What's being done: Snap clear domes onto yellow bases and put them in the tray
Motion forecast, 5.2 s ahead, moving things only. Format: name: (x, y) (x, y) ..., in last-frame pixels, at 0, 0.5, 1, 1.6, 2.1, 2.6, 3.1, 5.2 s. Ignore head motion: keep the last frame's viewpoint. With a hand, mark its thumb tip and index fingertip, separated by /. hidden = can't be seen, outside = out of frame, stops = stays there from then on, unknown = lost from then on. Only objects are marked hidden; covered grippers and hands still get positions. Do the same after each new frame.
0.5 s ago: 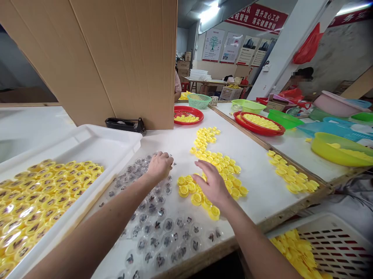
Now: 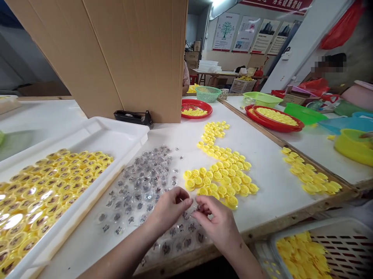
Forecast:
yellow plastic base: (190, 184) (187, 193) (188, 207) (178, 207) (181, 206) (177, 205) (175, 207) (115, 158)
clear printed dome: (195, 203) (208, 210) (197, 212) (185, 208) (188, 207) (182, 207) (180, 207) hidden
left hand: (191, 200)/(188, 200) (185, 197)/(188, 190) (191, 217)/(189, 203) (185, 218)/(187, 208) (186, 206)/(190, 199) (179, 207)/(187, 204) (186, 213)/(187, 206) (126, 157)/(124, 158)
right hand: (195, 211)/(194, 201) (202, 216)/(205, 204) (194, 220)/(195, 206) (185, 217)/(181, 204) (191, 210)/(186, 204) (188, 207)/(180, 204) (189, 208)/(178, 206) unknown

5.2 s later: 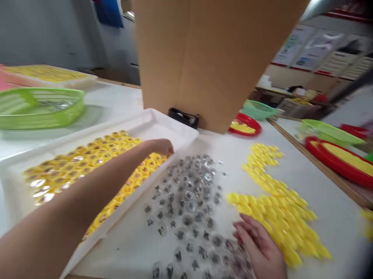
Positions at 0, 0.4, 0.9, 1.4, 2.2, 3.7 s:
yellow plastic base: (233, 198) (234, 201) (216, 218) (205, 203) (208, 202) (224, 223)
clear printed dome: hidden hidden hidden hidden (223, 208) (231, 226)
left hand: (176, 157)/(173, 158) (191, 154)/(196, 149) (221, 214)/(225, 214) (204, 197)/(206, 198) (207, 201)/(212, 195) (228, 222)/(227, 214)

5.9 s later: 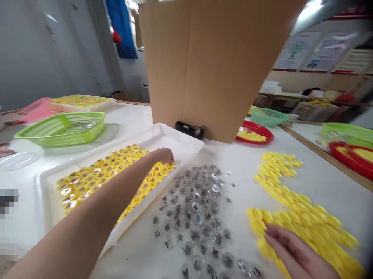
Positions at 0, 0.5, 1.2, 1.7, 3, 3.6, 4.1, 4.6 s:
yellow plastic base: hidden (253, 214) (248, 211) (205, 199) (218, 217) (223, 224) stops
clear printed dome: (228, 200) (228, 200) (228, 200) (228, 200) (224, 223) (227, 225) stops
left hand: (175, 157)/(172, 156) (212, 194)/(214, 189) (217, 221)/(220, 220) (203, 198)/(207, 199) (215, 214)/(219, 209) (222, 224)/(221, 215) (224, 227)/(224, 213) (226, 231)/(227, 214)
right hand: (266, 233)/(265, 227) (253, 214)/(254, 211) (249, 212)/(251, 212) (230, 199)/(223, 195) (226, 218)/(220, 210) (229, 230)/(223, 219) (230, 232)/(225, 218) (234, 234)/(224, 220)

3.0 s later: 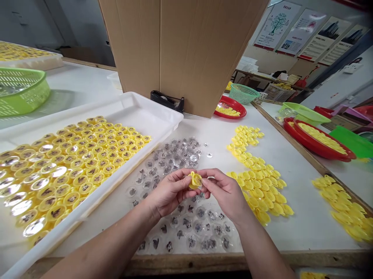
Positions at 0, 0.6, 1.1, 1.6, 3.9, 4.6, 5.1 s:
yellow plastic base: (195, 181) (199, 186) (201, 185) (201, 186) hidden hidden hidden
yellow plastic base: hidden hidden hidden hidden (225, 186) (207, 178) (194, 172)
left hand: (193, 178)/(197, 174) (198, 186)/(198, 178) (200, 187)/(201, 176) (202, 190)/(204, 177) (121, 110)/(122, 109) unknown
right hand: (203, 180)/(198, 175) (204, 190)/(200, 181) (205, 191)/(202, 180) (208, 192)/(201, 181) (247, 183)/(244, 183) unknown

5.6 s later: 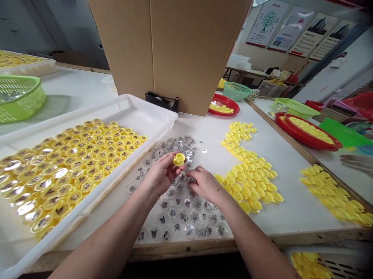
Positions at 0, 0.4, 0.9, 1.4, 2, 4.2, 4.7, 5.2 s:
yellow plastic base: (179, 160) (181, 163) (192, 171) (197, 178) (203, 182) (107, 116) (113, 121) hidden
clear printed dome: (190, 181) (194, 184) (210, 173) (200, 176) (205, 181) hidden hidden hidden
left hand: (175, 156)/(179, 153) (180, 158)/(183, 156) (189, 168)/(194, 164) (194, 171)/(199, 171) (201, 177)/(205, 174) (111, 114)/(108, 114) (114, 121)/(115, 122) (135, 107)/(137, 109)
right hand: (193, 184)/(185, 176) (196, 183)/(197, 183) (211, 170)/(209, 171) (205, 179)/(193, 171) (207, 185)/(202, 176) unknown

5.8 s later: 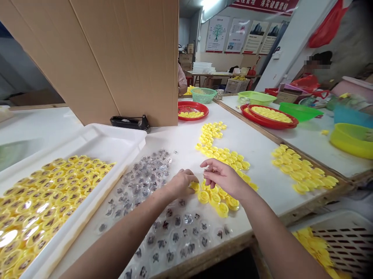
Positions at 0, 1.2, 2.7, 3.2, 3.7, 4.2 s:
yellow plastic base: (195, 186) (175, 204) (173, 202) (178, 202) (178, 203) (178, 207)
clear printed dome: (208, 169) (173, 206) (170, 205) (174, 204) (172, 202) (173, 205)
left hand: (192, 190)/(198, 184) (174, 215)/(175, 203) (174, 209)/(172, 193) (177, 216)/(178, 195) (174, 212)/(174, 198) (177, 216)/(175, 208)
right hand: (204, 173)/(200, 168) (177, 210)/(170, 205) (179, 204)/(171, 202) (182, 207)/(173, 200) (180, 212)/(176, 195) (179, 215)/(176, 205)

